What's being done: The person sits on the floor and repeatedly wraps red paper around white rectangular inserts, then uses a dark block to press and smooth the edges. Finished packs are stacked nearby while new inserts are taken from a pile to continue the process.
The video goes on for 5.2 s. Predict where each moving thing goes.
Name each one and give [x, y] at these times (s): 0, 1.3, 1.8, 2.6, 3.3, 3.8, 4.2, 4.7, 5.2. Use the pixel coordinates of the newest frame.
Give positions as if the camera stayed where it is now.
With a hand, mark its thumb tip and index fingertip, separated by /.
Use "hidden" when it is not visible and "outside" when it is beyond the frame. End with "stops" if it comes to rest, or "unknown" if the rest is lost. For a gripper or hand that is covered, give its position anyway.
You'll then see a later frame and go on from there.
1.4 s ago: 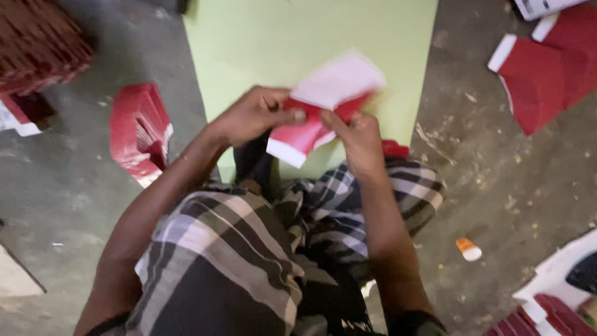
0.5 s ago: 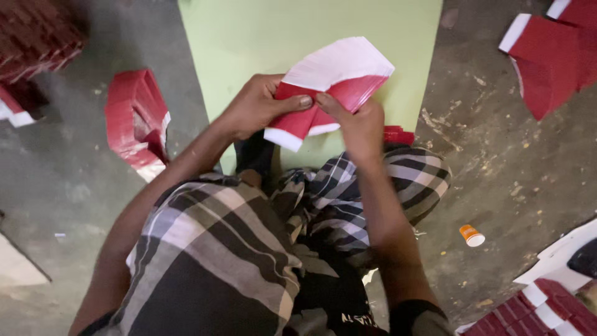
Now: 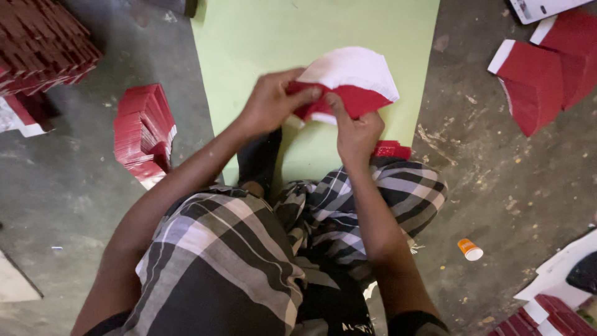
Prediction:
stack of red and white paper blanks: [343, 89] [297, 105] [300, 105] [298, 103] [298, 101] stops
left hand: [311, 92]/[314, 75] [287, 132]/[295, 101] [293, 134]/[299, 101] [296, 133]/[300, 97] [298, 137]/[298, 97] [295, 135]/[296, 96] stops
right hand: [337, 100]/[339, 95] [344, 90]/[338, 89] [330, 98]/[335, 94] [333, 96]/[337, 91] [329, 96]/[334, 90] [322, 94]/[325, 88] [326, 91]/[330, 87] [318, 91]/[323, 81] [320, 90]/[321, 81]

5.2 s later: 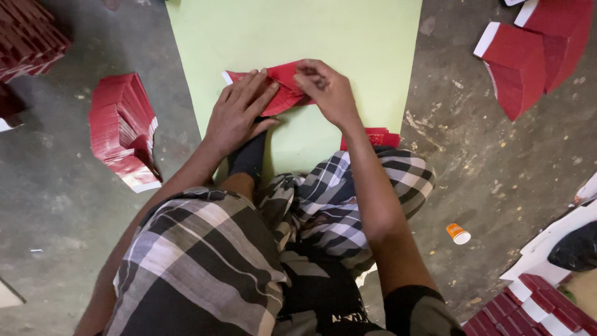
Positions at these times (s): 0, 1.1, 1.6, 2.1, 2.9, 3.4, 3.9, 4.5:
left hand: [277, 123]/[275, 84] [274, 124]/[271, 84] [274, 123]/[269, 81] [272, 121]/[265, 80] [254, 106]/[268, 82] [254, 106]/[265, 83] [252, 107]/[262, 84] [252, 106]/[261, 82]
right hand: [303, 77]/[304, 68] [303, 76]/[307, 71] [292, 74]/[296, 65] [299, 77]/[302, 68] [292, 78]/[297, 66] [292, 75]/[295, 65] [289, 71]/[293, 61] [284, 77]/[290, 62]

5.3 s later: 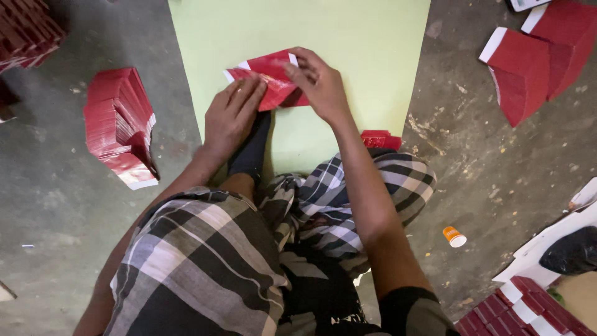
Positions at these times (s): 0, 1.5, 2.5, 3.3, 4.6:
left hand: [251, 104]/[261, 82] [249, 99]/[254, 77] [250, 102]/[250, 77] [253, 99]/[247, 78] [279, 82]/[267, 51]
right hand: [286, 71]/[292, 55] [286, 68]/[291, 58] [276, 70]/[282, 55] [270, 69]/[276, 52] [278, 107]/[287, 86]

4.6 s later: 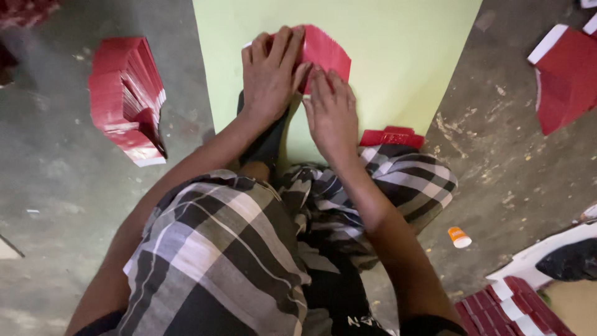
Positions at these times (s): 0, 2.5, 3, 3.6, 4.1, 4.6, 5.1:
stack of red and white paper blanks: [310, 60] [312, 72] stops
stack of red and white paper blanks: hidden hidden [340, 52] [341, 93] [346, 96] [338, 96] [332, 83]
right hand: [300, 92]/[313, 69] [343, 63]/[348, 57] [352, 87]/[350, 66] [349, 109]/[346, 103] [345, 108]/[345, 116] [336, 101]/[338, 96] [339, 93]/[338, 99]

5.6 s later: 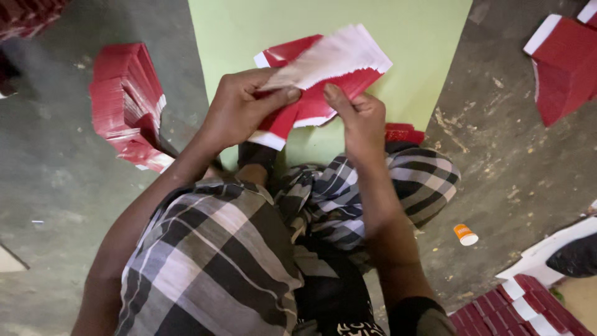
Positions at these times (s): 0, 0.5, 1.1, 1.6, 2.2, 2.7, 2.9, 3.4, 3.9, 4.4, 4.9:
stack of red and white paper blanks: [319, 82] [247, 29] [288, 53] [283, 53] [277, 70] [278, 66] [277, 63] [275, 67] [274, 66] stops
left hand: [298, 95]/[302, 72] [248, 42]/[243, 25] [260, 52]/[259, 33] [258, 70]/[266, 35] [270, 108]/[267, 60] [272, 103]/[266, 64] [268, 104]/[264, 58] [268, 104]/[263, 59] [270, 106]/[264, 61] [268, 102]/[261, 59] [269, 105]/[260, 57]
right hand: [328, 90]/[326, 90] [317, 72]/[320, 61] [325, 70]/[322, 59] [327, 66]/[320, 56] [310, 58]/[315, 45] [313, 51]/[314, 38] [316, 52]/[324, 43] [308, 58]/[315, 41] [304, 61]/[310, 40] [307, 53]/[313, 44] [300, 52]/[306, 38]

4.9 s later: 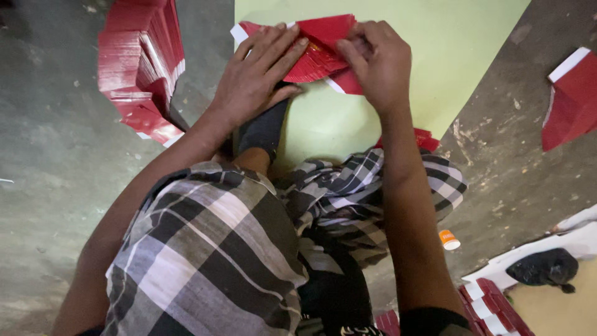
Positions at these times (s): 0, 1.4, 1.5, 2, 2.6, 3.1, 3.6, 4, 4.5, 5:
stack of red and white paper blanks: [310, 49] [306, 45] [307, 46] [306, 46] [304, 44] [304, 44] [303, 43] [304, 42] [306, 33] [302, 43]
left hand: [298, 92]/[303, 41] [295, 90]/[296, 42] [295, 89]/[297, 42] [296, 86]/[297, 45] [291, 89]/[297, 42] [291, 88]/[293, 44] [289, 86]/[292, 40] [293, 84]/[291, 44] [292, 82]/[291, 24] [290, 82]/[291, 37]
right hand: [342, 42]/[351, 29] [337, 36]/[347, 20] [336, 37]/[346, 22] [334, 41]/[339, 23] [332, 35]/[342, 18] [328, 40]/[339, 21] [329, 35]/[339, 19] [324, 39]/[330, 15] [328, 35]/[331, 26] [328, 34]/[335, 23]

